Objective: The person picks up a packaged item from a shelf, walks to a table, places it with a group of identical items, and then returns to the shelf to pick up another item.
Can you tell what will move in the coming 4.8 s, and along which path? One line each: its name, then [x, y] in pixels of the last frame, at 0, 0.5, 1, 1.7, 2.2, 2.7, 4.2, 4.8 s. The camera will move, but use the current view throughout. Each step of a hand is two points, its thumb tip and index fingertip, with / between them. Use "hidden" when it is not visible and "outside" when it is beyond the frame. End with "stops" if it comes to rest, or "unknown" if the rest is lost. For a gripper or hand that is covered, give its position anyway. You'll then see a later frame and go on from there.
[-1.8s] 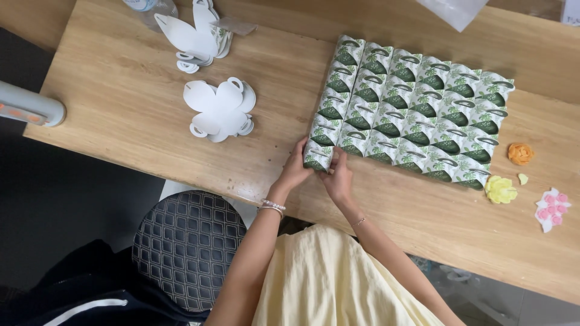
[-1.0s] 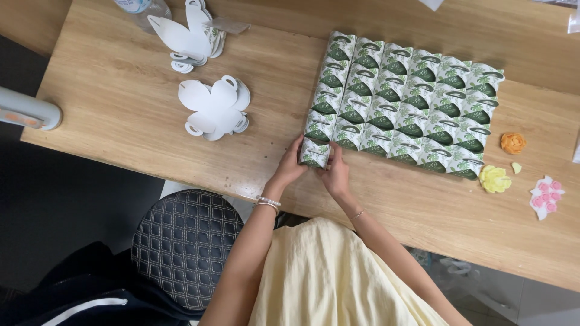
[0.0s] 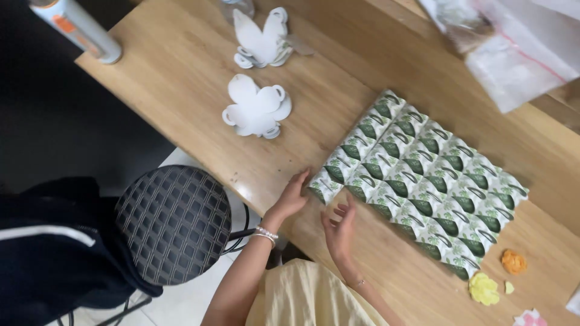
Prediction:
left hand: [302, 195]/[306, 170] outside/[165, 316] outside outside outside outside outside unknown
right hand: [322, 214]/[346, 195] [255, 249]/[252, 244] outside outside outside outside outside unknown

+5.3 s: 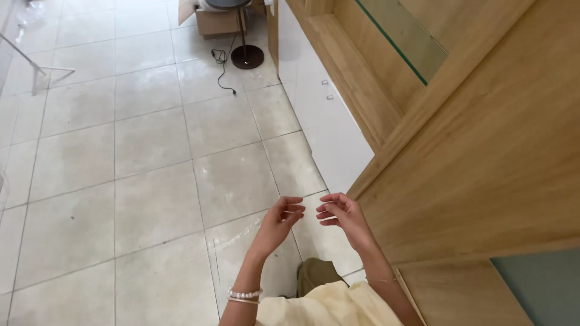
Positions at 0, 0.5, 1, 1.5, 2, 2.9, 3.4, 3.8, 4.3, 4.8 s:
green and white leaf-print gift box: hidden hidden hidden outside outside outside outside outside [296, 86] [364, 203]
left hand: [297, 211]/[299, 200] [286, 87]/[290, 85] outside outside outside outside outside outside [313, 75]/[310, 103] [388, 193]/[376, 219]
right hand: [328, 202]/[322, 200] [305, 76]/[302, 77] outside outside outside outside outside outside/[309, 6] [282, 94]/[295, 108] [342, 208]/[353, 221]

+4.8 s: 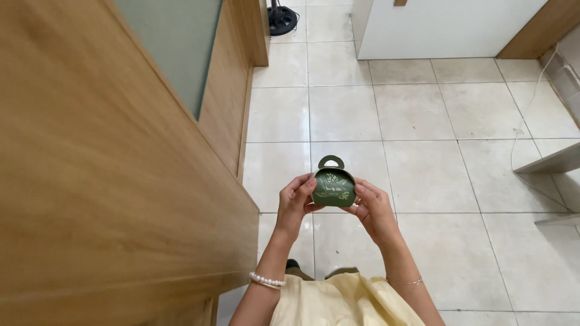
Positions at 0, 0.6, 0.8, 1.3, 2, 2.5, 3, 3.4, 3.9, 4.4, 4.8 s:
green and white leaf-print gift box: [333, 185] [343, 52] [342, 14] outside outside outside outside outside outside outside outside
left hand: [311, 180]/[317, 176] [325, 39]/[332, 51] [327, 4]/[330, 17] outside outside outside outside outside outside outside outside
right hand: [358, 185]/[341, 180] [362, 45]/[351, 52] [358, 9]/[349, 16] outside outside outside outside outside outside outside outside

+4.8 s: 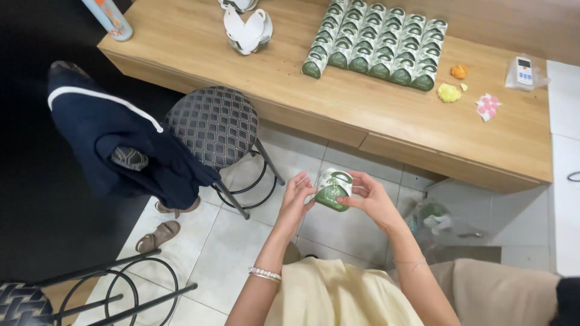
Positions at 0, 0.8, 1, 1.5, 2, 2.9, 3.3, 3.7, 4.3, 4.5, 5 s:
green and white leaf-print gift box: [333, 189] [345, 74] [338, 73] [336, 72] [337, 70] [337, 70] [337, 70] hidden hidden hidden hidden
left hand: [310, 188]/[305, 173] [319, 73]/[313, 37] [312, 76]/[316, 45] [308, 70]/[314, 45] [317, 64]/[312, 30] [270, 116]/[259, 109] [233, 243]/[217, 242] outside outside outside outside
right hand: [339, 202]/[343, 176] [345, 84]/[357, 67] [339, 84]/[347, 66] [338, 83]/[347, 64] [343, 72]/[356, 53] [299, 91]/[295, 92] [225, 200]/[220, 202] outside outside outside outside

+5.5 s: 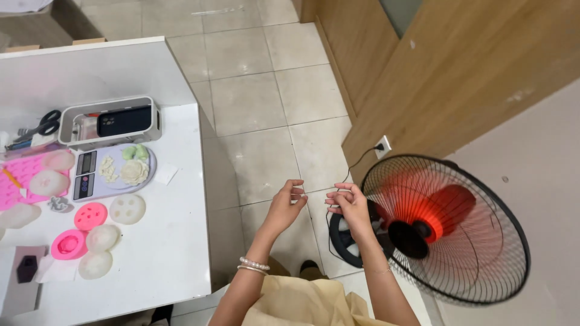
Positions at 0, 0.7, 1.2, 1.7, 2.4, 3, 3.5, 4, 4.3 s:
left hand: [306, 199]/[301, 185] [264, 53]/[261, 47] outside outside outside outside outside outside outside
right hand: [337, 196]/[336, 187] [300, 54]/[299, 53] outside outside outside outside outside outside outside

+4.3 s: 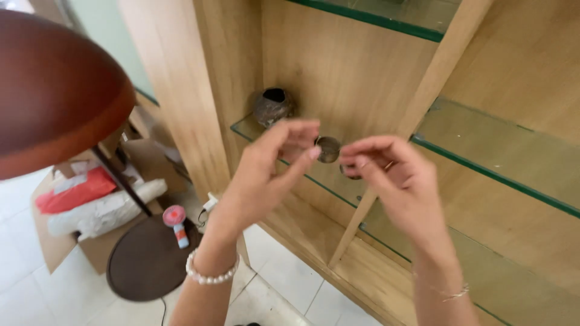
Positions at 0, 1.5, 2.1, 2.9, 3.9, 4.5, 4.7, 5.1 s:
left hand: [315, 152]/[314, 125] outside outside outside unknown
right hand: [362, 157]/[356, 145] outside outside unknown

